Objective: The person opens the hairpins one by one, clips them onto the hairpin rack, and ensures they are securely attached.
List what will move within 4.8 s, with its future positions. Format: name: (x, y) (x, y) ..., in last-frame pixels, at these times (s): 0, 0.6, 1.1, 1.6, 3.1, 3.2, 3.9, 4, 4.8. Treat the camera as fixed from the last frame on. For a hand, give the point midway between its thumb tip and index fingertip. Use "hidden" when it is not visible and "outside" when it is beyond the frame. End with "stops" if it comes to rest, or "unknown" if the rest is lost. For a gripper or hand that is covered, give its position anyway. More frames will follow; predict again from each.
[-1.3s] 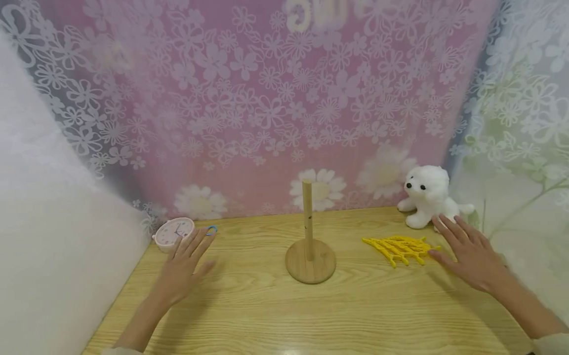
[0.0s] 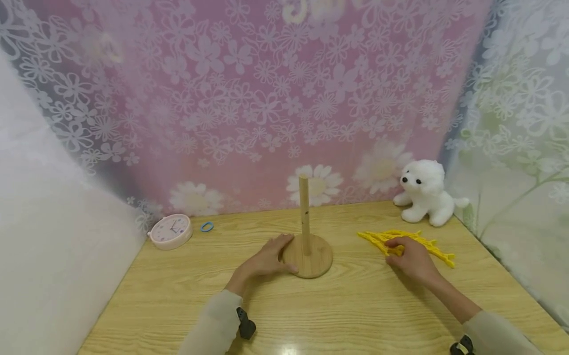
yellow branch-shaped hairpin: (377, 244) (362, 250) (362, 249) (349, 237) (312, 247) stops
right hand: (390, 252) (377, 253) (375, 247) (361, 236) (329, 244) (329, 245) (326, 246) (326, 247) (339, 239)

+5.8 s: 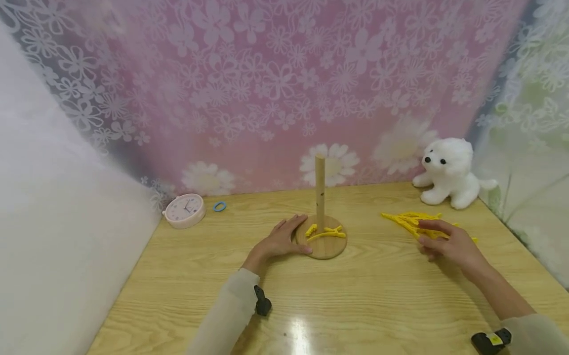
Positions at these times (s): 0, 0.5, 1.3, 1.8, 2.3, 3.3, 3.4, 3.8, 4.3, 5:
yellow branch-shaped hairpin: (404, 223) (404, 224) (390, 232) (388, 230) (377, 218) (331, 221) (330, 222) (323, 225) stops
right hand: (423, 230) (419, 231) (404, 235) (404, 230) (390, 217) (352, 219) (346, 220) (341, 223) (340, 224) (340, 228)

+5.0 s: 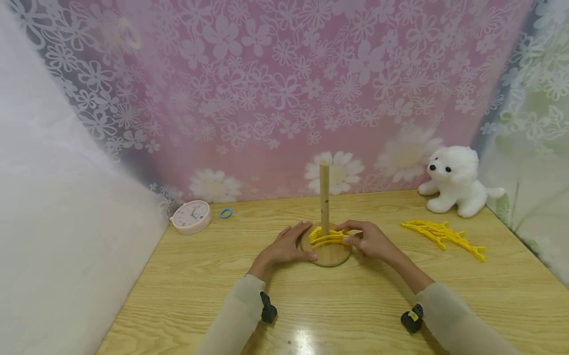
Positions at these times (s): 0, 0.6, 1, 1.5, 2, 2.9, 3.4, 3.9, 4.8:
yellow branch-shaped hairpin: (429, 234) (429, 234) (429, 234) (429, 234) (426, 232) (407, 238) (412, 237) (400, 220) (351, 220)
right hand: (345, 234) (366, 235) (399, 235) (444, 235) (442, 237) (422, 242) (425, 240) (411, 224) (371, 218)

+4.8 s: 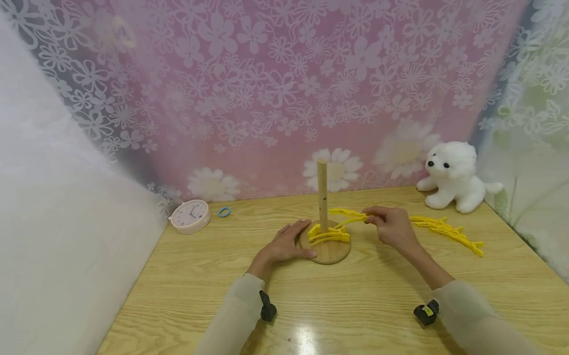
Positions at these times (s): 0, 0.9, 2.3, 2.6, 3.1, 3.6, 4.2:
yellow branch-shaped hairpin: (349, 217) (328, 224) (329, 227) stops
right hand: (370, 215) (346, 221) (345, 224) (354, 224) (400, 221) (451, 228) (474, 248)

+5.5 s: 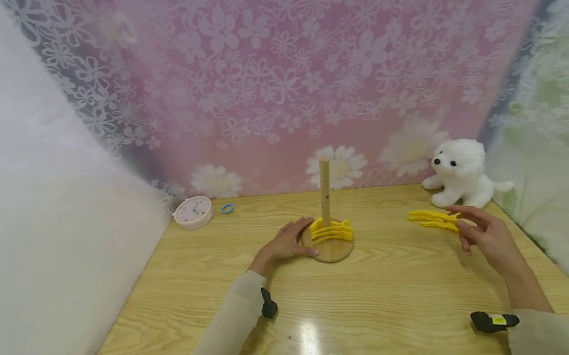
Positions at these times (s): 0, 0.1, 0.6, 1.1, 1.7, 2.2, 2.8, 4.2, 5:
yellow branch-shaped hairpin: (436, 216) (429, 214) (401, 212) (389, 223) (386, 226) (377, 211) (365, 210) (330, 219) (329, 221)
right hand: (455, 216) (447, 214) (420, 206) (407, 207) (400, 212) (394, 212) (385, 205) (351, 212) (349, 214)

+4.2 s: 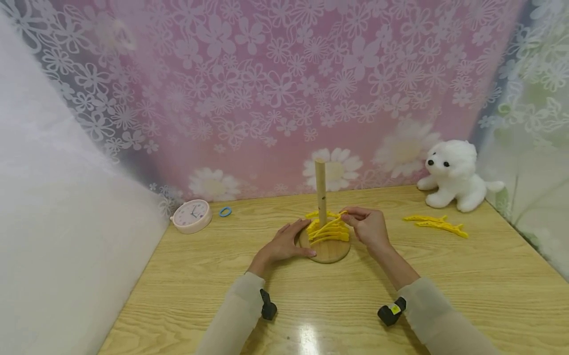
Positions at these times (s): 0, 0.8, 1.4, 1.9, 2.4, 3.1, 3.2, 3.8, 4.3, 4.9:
right hand: (347, 212) (345, 214) (344, 219) (347, 217) (364, 217) (427, 214) (436, 215) (462, 224) (458, 229) (461, 224)

